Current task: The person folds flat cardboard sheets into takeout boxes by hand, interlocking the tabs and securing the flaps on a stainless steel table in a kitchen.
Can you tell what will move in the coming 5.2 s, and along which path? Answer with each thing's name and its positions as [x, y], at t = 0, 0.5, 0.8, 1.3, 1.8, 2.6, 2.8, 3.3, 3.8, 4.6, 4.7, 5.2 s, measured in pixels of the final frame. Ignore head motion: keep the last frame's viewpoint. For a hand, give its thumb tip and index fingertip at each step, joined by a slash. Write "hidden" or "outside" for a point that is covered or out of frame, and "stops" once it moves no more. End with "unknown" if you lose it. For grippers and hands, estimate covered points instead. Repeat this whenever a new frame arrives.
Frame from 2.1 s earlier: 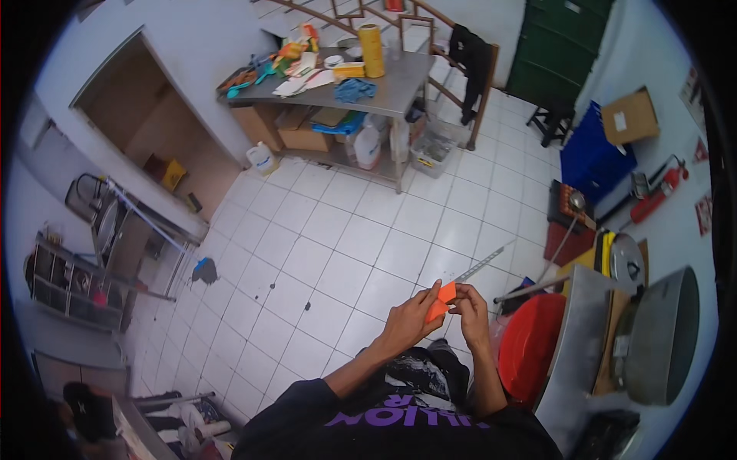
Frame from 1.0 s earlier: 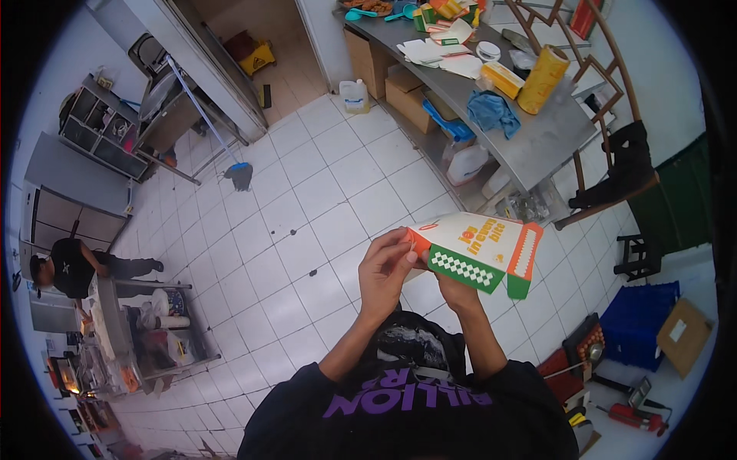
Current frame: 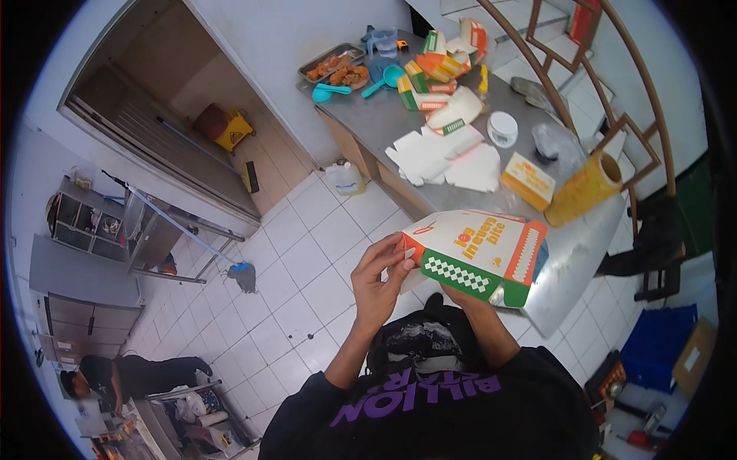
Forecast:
takeout box with orange and green flaps: [472, 251] [486, 169] [479, 150] [445, 129] [451, 137] [459, 152] [459, 162] [463, 163] [447, 137] [440, 113] [438, 111] [430, 110]
left hand: [409, 261]/[409, 249] [437, 159]/[437, 149] [437, 125]/[442, 114] [422, 117]/[426, 115] [423, 127]/[428, 126] [429, 147]/[438, 130] [426, 150]/[438, 130] [427, 156]/[438, 136] [431, 145]/[430, 132] [450, 128]/[456, 128] [449, 128]/[454, 128] [447, 134]/[452, 131]
right hand: [433, 258]/[432, 238] [448, 182]/[446, 176] [448, 148]/[452, 144] [462, 143]/[460, 150] [473, 143]/[476, 147] [472, 157]/[479, 154] [464, 163]/[470, 163] [466, 161]/[473, 161] [468, 154]/[478, 151] [457, 131]/[470, 137] [458, 130]/[471, 136] [457, 129]/[460, 132]

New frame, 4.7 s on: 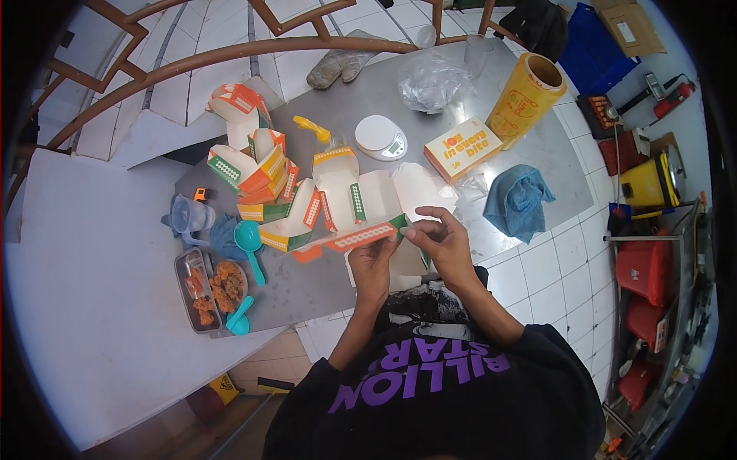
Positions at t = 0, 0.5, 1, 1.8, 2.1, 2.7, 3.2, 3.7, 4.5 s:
takeout box with orange and green flaps: [359, 238] [351, 247] [358, 232] [411, 265] [406, 265] [394, 259] [387, 244] [375, 235] [382, 245]
left hand: [391, 236]/[389, 225] [393, 239]/[385, 225] [414, 239]/[408, 229] [363, 238]/[376, 210] [380, 219]/[381, 203] [352, 213]/[340, 205] [354, 213]/[326, 201] [388, 227]/[382, 215] [396, 233]/[392, 221]
right hand: [409, 234]/[416, 213] [406, 232]/[404, 226] [405, 239]/[424, 189] [450, 226]/[441, 206] [433, 212]/[421, 202] [413, 228]/[419, 212] [425, 220]/[421, 216] [416, 231]/[410, 223] [404, 236]/[401, 220]

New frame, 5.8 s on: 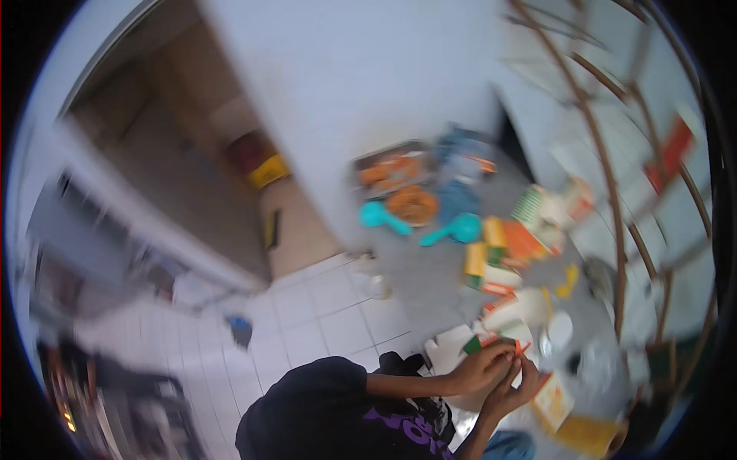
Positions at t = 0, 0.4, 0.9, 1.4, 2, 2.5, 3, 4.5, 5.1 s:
takeout box with orange and green flaps: [486, 366] [395, 383] [343, 436] [348, 423] outside outside outside [374, 445] [364, 448]
left hand: [509, 360]/[516, 351] [408, 371]/[407, 358] [347, 416]/[342, 405] [367, 415]/[364, 399] outside/[334, 448] [358, 459]/[329, 445] outside [345, 451]/[338, 448] [348, 446]/[340, 444]
right hand: [517, 362]/[522, 357] [424, 363]/[425, 356] [353, 412]/[350, 407] [364, 405]/[364, 388] [361, 415]/[356, 392] [349, 437]/[344, 432] [349, 451]/[341, 445] [350, 441]/[341, 436] [352, 437]/[341, 433]

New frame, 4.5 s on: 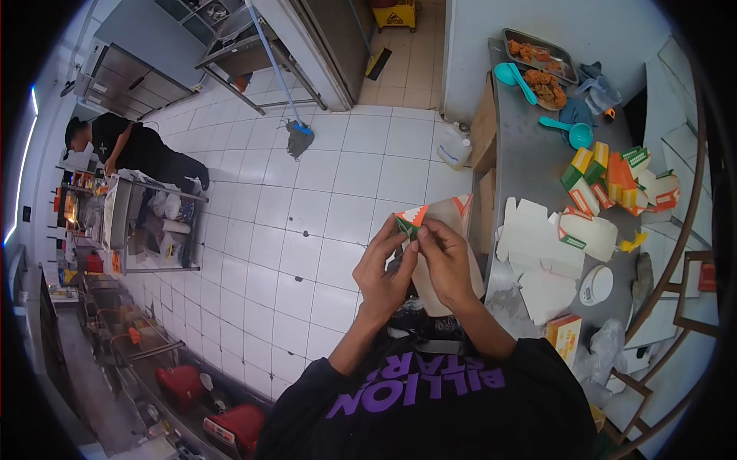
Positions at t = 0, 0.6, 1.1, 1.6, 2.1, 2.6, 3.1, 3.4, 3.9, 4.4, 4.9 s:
takeout box with orange and green flaps: [442, 251] [427, 250] [443, 237] [490, 220] [549, 164] [558, 160] stops
takeout box sheet with yellow front flap: [537, 238] [537, 238] [537, 238] [537, 238] [526, 252] [531, 258] [546, 251] [547, 247] [554, 277] [497, 295] [410, 230]
left hand: [407, 241]/[401, 234] [413, 237]/[409, 228] [430, 231]/[426, 211] [489, 182]/[487, 176] [550, 149]/[555, 134] [554, 145]/[563, 115] [543, 214]/[556, 218] [546, 223]/[563, 228] [558, 231]/[564, 230] [540, 288]/[540, 314] [437, 257]/[414, 301]
right hand: [421, 230]/[411, 222] [424, 228]/[413, 219] [442, 227]/[439, 213] [512, 215]/[507, 200] [542, 273]/[550, 290] [542, 274]/[547, 293] [549, 263]/[550, 269] [548, 265]/[552, 271] [549, 300]/[547, 305] [472, 327]/[462, 351] [358, 229]/[351, 257]

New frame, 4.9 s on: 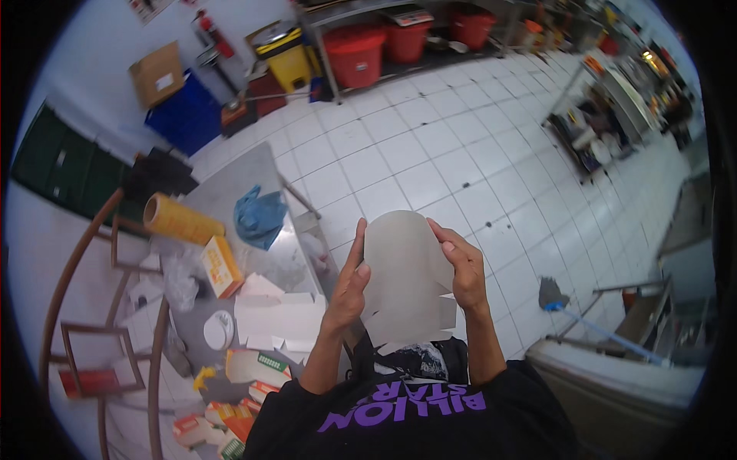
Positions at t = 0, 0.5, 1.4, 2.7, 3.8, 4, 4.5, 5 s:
takeout box sheet with yellow front flap: [405, 276] [452, 304] [478, 328] [486, 319] [476, 321] [477, 325] [497, 324] [506, 316]
left hand: [370, 265]/[364, 225] [460, 261]/[455, 252] [487, 295]/[485, 273] [496, 342]/[508, 312] [470, 324]/[479, 280] [475, 347]/[496, 296] [483, 346]/[495, 312] [486, 336]/[499, 325]
right hand: [442, 244]/[432, 221] [495, 278]/[494, 270] [527, 327]/[542, 304] [517, 347]/[507, 339] [532, 330]/[534, 329] [530, 326]/[532, 324] [506, 341]/[507, 328] [502, 339]/[505, 326]

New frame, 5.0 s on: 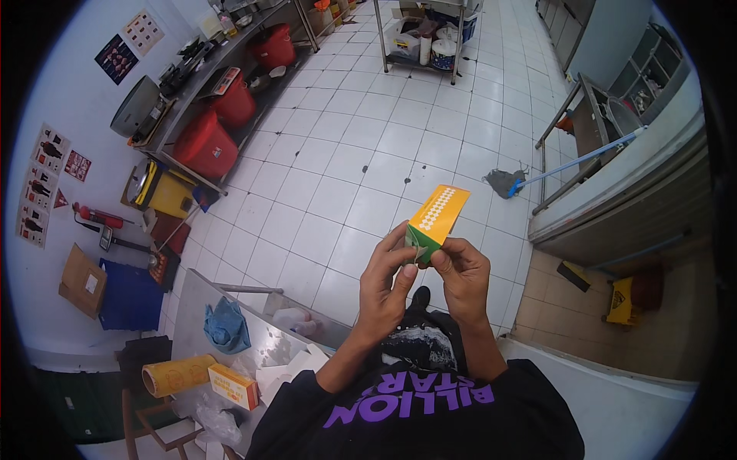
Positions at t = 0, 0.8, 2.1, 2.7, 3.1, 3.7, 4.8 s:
takeout box sheet with yellow front flap: [428, 236] [431, 253] [410, 237] [424, 228] [431, 244] [424, 290] [387, 287]
left hand: [414, 267]/[419, 249] [405, 258]/[391, 233] [361, 239]/[346, 222] [400, 269]/[379, 230] [425, 294]/[406, 254] [388, 283]/[373, 234] [422, 285]/[415, 266]
right hand: [434, 257]/[430, 244] [434, 252]/[435, 232] [414, 277]/[447, 228] [422, 278]/[432, 247] [423, 282]/[436, 245] [444, 252]/[443, 231] [423, 275]/[424, 263]

